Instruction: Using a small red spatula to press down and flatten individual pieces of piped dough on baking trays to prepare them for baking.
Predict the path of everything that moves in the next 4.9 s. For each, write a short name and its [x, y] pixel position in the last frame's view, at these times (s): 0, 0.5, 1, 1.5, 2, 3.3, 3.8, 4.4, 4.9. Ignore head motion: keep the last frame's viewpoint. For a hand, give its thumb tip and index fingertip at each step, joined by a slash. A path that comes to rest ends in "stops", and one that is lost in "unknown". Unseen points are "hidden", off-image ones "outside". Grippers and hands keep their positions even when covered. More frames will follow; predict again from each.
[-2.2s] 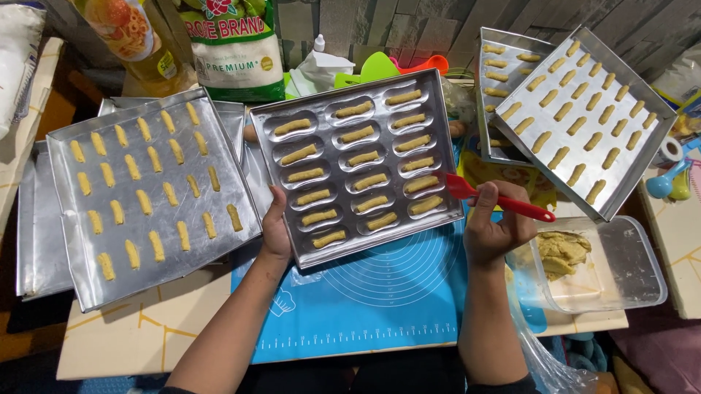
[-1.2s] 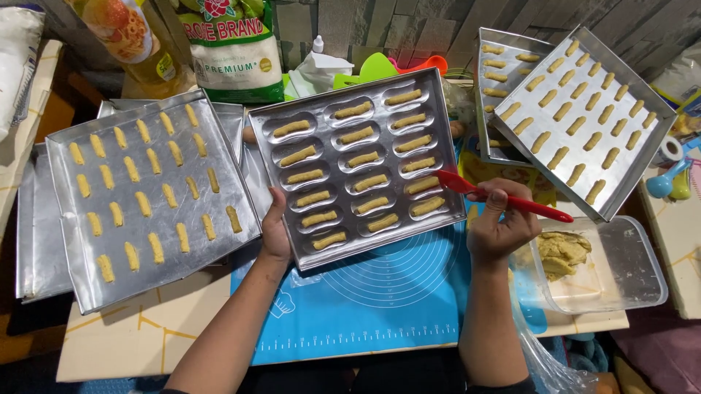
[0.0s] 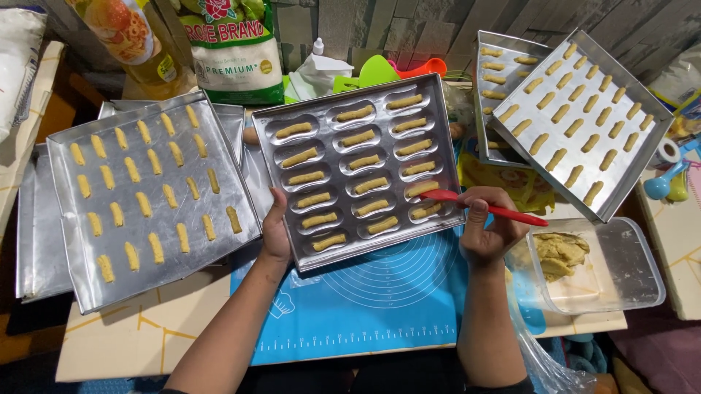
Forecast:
small red silicone spatula: [482, 207] [485, 210] [496, 205] [503, 208] [505, 206] [479, 215] [476, 217] [466, 221] [509, 213]
right hand: [486, 200]/[463, 204] [489, 203]/[467, 207] [495, 204]/[478, 200] [502, 209]/[485, 201] [496, 210]/[483, 203] [481, 223]/[457, 219] [476, 225]/[453, 219] [462, 226]/[447, 217] [520, 222]/[493, 208]

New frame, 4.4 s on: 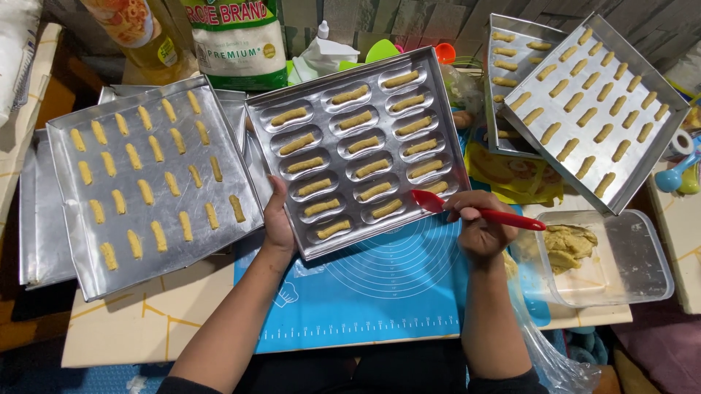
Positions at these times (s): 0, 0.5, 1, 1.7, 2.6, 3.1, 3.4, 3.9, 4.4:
small red silicone spatula: [475, 212] [520, 205] [504, 206] [559, 242] [506, 300] [444, 230] [369, 204] [339, 182] [312, 189]
metal baking tray with oval molds: [356, 152] [357, 153] [357, 153] [388, 186] [330, 251] [200, 228] [136, 236] [131, 173] [156, 196]
left hand: [269, 166]/[321, 156] [269, 168]/[319, 156] [269, 170]/[312, 158] [282, 177]/[338, 174] [192, 226]/[274, 209] [46, 247]/[100, 199] outside outside [33, 253]/[8, 229]
right hand: [471, 218]/[456, 209] [532, 214]/[503, 199] [515, 213]/[477, 206] [581, 258]/[559, 241] [499, 307]/[493, 287] [438, 205]/[421, 202] [357, 153]/[327, 189] [310, 146]/[319, 162] [284, 163]/[289, 178]

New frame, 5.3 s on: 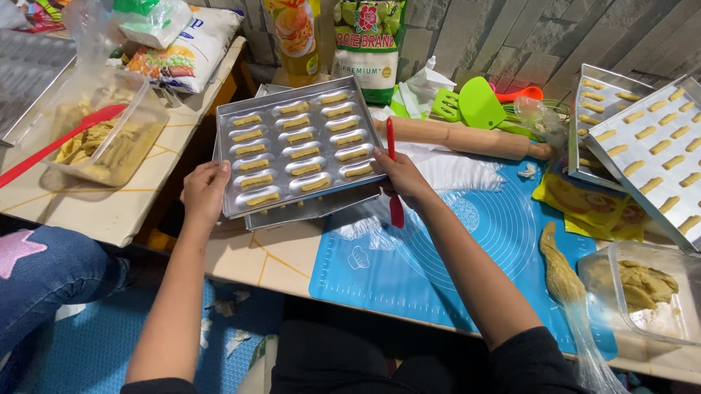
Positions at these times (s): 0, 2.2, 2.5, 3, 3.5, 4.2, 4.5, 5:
small red silicone spatula: [393, 173] [626, 223] [617, 251] [505, 286] [488, 280] [487, 284] [489, 285] [573, 285]
flat metal baking tray with dough strips: [657, 155] [684, 131] [656, 144] [495, 171] [478, 178] [473, 180] [473, 176] [485, 152]
right hand: [373, 150]/[371, 167] [638, 198]/[639, 203] [627, 218]/[622, 227] [504, 260]/[504, 264] [487, 249]/[481, 257] [489, 254]/[481, 263] [488, 257]/[480, 263] [555, 272]/[532, 278]

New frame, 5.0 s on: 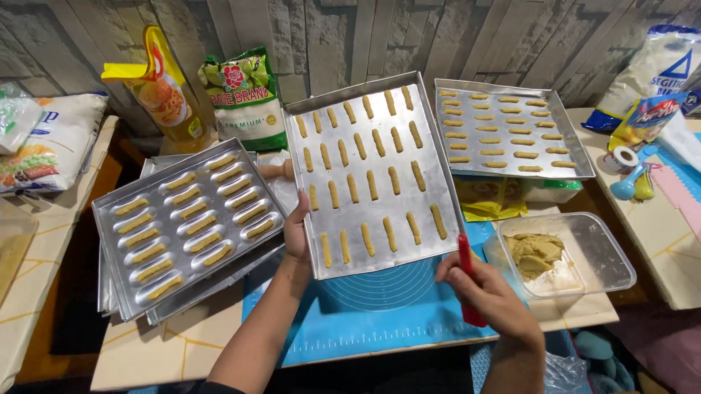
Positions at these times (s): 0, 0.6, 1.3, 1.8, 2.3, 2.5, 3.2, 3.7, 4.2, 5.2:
small red silicone spatula: [469, 279] [452, 158] [369, 166] [377, 163] [387, 153] [398, 157] [374, 158] [355, 169] [357, 164] [361, 152]
flat metal baking tray with dough strips: [372, 175] [370, 190] [368, 186] [370, 191] [370, 189] [369, 188] [367, 189] [370, 188] stops
left hand: [304, 193]/[333, 176] [310, 205]/[330, 191] [312, 208]/[329, 192] [317, 208]/[332, 193] stops
right hand: [452, 272]/[437, 282] [442, 159]/[429, 152] [371, 167]/[361, 165] [377, 163]/[368, 166] [381, 152]/[375, 153] [393, 148]/[388, 153] [370, 157]/[365, 155] [356, 165]/[348, 168] [357, 162]/[350, 165] [361, 151]/[353, 150]

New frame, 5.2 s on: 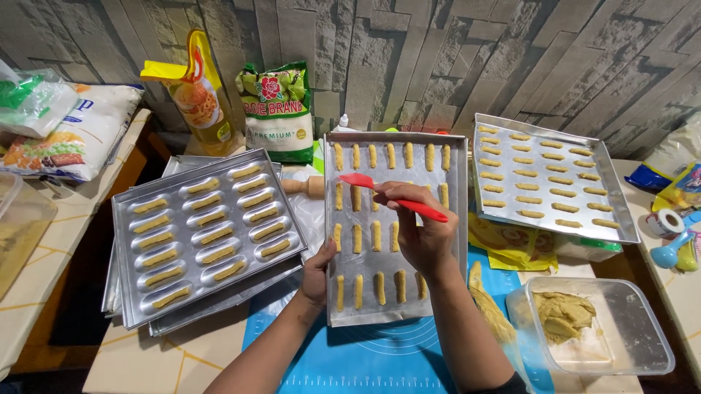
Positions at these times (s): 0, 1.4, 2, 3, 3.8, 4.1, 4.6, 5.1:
small red silicone spatula: [392, 198] [401, 196] [391, 196] [403, 206] [486, 181] [555, 180] [521, 176] [518, 175]
left hand: [335, 237]/[351, 223] [344, 241]/[359, 224] [342, 240]/[358, 224] [342, 242]/[360, 224] [340, 240]/[360, 226] [343, 235]/[363, 223] [316, 234]/[335, 226] [333, 235]/[358, 225]
right hand: [393, 197]/[384, 195] [402, 195]/[399, 193] [390, 201]/[387, 200] [400, 205]/[396, 202] [493, 171]/[501, 166] [563, 172]/[558, 170] [513, 163]/[518, 163] [511, 170]/[512, 164]

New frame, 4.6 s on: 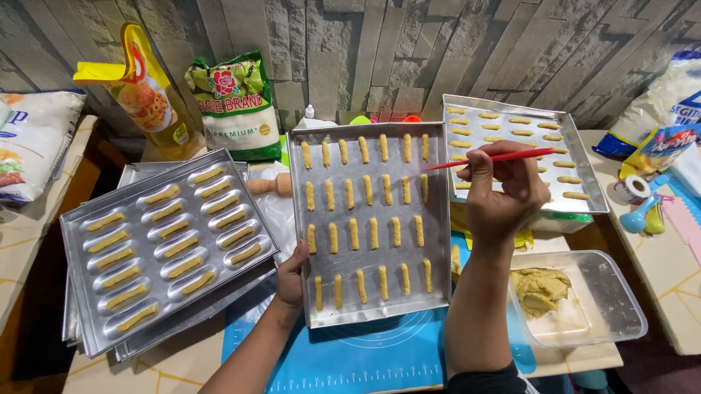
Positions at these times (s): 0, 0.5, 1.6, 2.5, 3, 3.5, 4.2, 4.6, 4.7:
small red silicone spatula: [490, 159] [486, 159] [458, 172] [427, 183] [553, 201] [505, 275] [430, 268] stops
flat metal baking tray with dough strips: [371, 221] [370, 221] [358, 212] [354, 210] [361, 220] stops
left hand: [292, 233]/[311, 222] [307, 234]/[332, 221] [292, 233]/[322, 219] [286, 232]/[319, 216] [301, 239]/[327, 225] [313, 243]/[331, 231] stops
right hand: [480, 146]/[486, 146] [479, 153]/[480, 147] [442, 164]/[450, 162] [413, 179]/[419, 177] [584, 254]/[565, 221] [503, 325]/[503, 289] [449, 324]/[445, 284] [447, 319]/[446, 283] [445, 317]/[445, 282]

